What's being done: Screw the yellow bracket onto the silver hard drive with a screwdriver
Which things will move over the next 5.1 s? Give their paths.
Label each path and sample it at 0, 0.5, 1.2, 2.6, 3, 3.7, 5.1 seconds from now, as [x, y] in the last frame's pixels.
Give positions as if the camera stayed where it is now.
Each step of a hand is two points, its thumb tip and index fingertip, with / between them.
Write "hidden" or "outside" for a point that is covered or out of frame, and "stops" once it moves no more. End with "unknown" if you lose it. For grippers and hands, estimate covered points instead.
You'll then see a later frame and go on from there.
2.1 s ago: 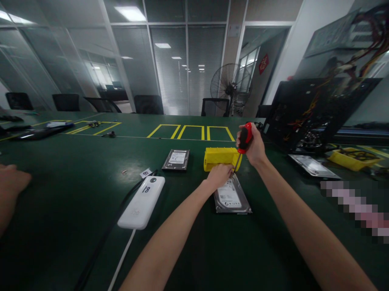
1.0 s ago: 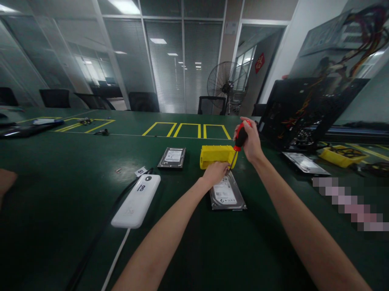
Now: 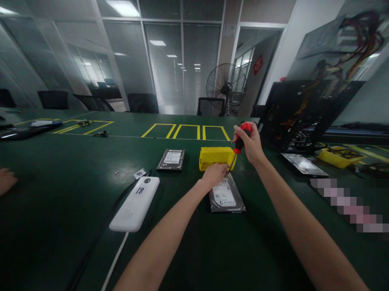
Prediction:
right hand: [237, 128]/[243, 127] [235, 129]/[242, 127] [237, 128]/[243, 125] [236, 127]/[238, 127] [243, 124]/[235, 127] [243, 124]/[241, 126] [244, 124]/[242, 122]

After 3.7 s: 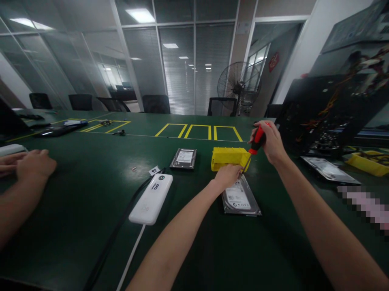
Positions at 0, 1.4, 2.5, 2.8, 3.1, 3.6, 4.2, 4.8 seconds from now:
right hand: [260, 123]/[257, 126] [261, 123]/[258, 122] [250, 130]/[259, 124] [254, 127]/[254, 125] [248, 130]/[259, 128] [253, 127]/[257, 128] [259, 124]/[259, 129] [254, 128]/[260, 128]

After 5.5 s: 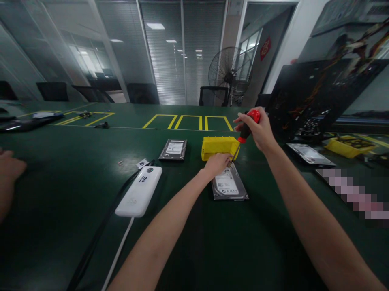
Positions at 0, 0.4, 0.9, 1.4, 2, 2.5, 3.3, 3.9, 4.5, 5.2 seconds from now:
right hand: [240, 115]/[247, 115] [243, 112]/[243, 114] [247, 110]/[244, 113] [246, 111]/[245, 113] [242, 113]/[248, 114] [241, 113]/[247, 116] [239, 115]/[243, 115] [241, 115]/[243, 114] [247, 110]/[244, 113] [249, 109]/[244, 114]

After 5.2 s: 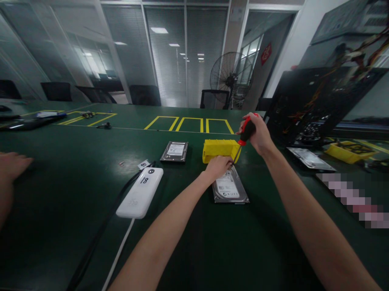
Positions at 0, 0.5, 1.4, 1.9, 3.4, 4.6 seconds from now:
right hand: [251, 113]/[246, 119] [243, 118]/[246, 120] [247, 116]/[248, 118] [245, 117]/[246, 120] [248, 115]/[248, 118] [254, 113]/[251, 118]

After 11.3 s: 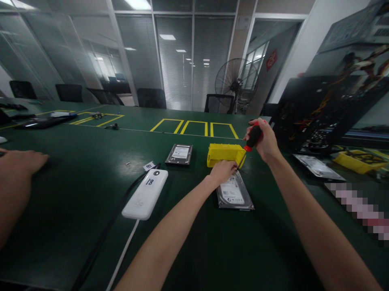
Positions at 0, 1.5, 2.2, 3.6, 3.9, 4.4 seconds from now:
right hand: [260, 120]/[252, 125] [257, 122]/[253, 121] [254, 122]/[256, 124] [256, 122]/[256, 125] [251, 124]/[254, 125] [256, 121]/[252, 126]

